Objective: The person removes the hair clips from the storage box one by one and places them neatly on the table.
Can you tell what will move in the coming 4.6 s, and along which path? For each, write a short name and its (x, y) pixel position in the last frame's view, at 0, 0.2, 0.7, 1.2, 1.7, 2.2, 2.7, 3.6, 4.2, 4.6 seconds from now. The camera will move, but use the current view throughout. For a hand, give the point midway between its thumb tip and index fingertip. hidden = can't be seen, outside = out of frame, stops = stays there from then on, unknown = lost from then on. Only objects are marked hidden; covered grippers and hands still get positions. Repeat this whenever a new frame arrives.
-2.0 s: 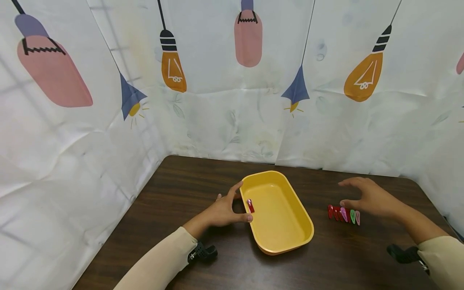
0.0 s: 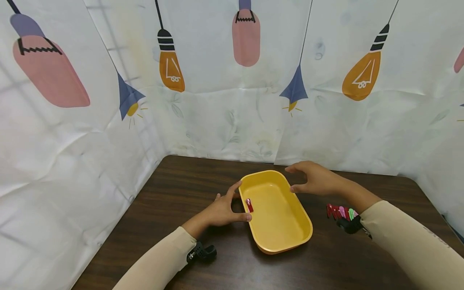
right hand: (282, 181) (277, 181) (268, 182) (258, 183) (250, 187) (244, 195) (242, 203) (242, 210) stops

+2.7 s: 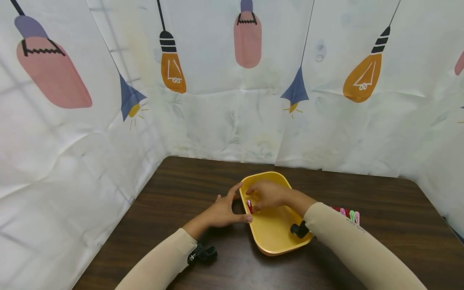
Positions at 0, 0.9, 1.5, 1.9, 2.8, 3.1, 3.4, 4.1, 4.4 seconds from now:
red snap hair clip: (250, 206) (250, 206) (250, 206) (251, 206) (262, 190) (268, 188) (276, 188) (294, 187) (302, 189)
right hand: (243, 204) (242, 211) (242, 211) (243, 210) (254, 195) (260, 193) (267, 192) (286, 190) (294, 192)

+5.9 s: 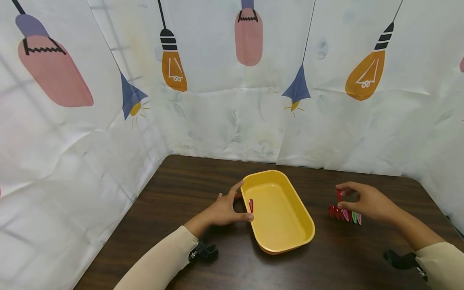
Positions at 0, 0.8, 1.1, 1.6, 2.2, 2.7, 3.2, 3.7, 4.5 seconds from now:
red snap hair clip: (340, 196) (356, 202) (360, 205) (364, 213) (365, 217) stops
right hand: (332, 198) (350, 204) (353, 208) (357, 217) (358, 221) (358, 221) (357, 216) (349, 205) (330, 191)

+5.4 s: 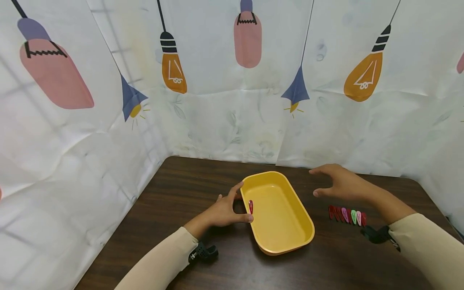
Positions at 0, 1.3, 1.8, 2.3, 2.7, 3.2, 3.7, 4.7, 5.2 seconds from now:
right hand: (306, 185) (277, 182) (268, 182) (259, 185) (253, 188) (247, 194) (245, 205) (243, 212) (244, 211)

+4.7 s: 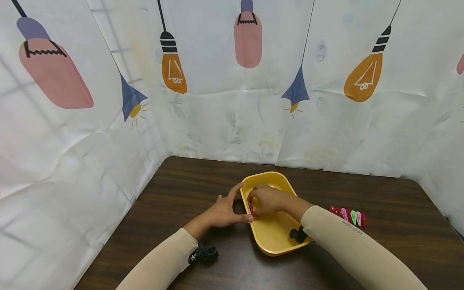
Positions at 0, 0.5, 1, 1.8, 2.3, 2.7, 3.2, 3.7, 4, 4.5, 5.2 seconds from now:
red snap hair clip: (251, 207) (251, 207) (254, 200) (263, 192) (270, 189) (280, 188) (294, 189) (307, 191) (314, 193) (326, 193) (338, 195)
right hand: (243, 212) (244, 211) (247, 205) (256, 196) (263, 192) (274, 192) (286, 192) (299, 194) (306, 196) (318, 196) (331, 198)

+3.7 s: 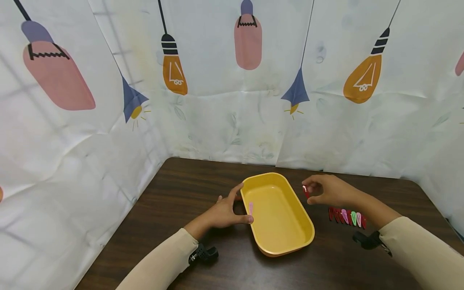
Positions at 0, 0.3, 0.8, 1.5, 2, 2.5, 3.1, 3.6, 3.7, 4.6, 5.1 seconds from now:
red snap hair clip: (307, 192) (314, 194) (326, 194) (338, 196) (346, 199) (353, 204) (359, 209) (365, 215) (366, 216) (368, 222) (368, 222)
right hand: (298, 195) (306, 197) (318, 197) (331, 199) (339, 202) (347, 206) (354, 213) (361, 217) (362, 218) (364, 225) (362, 220)

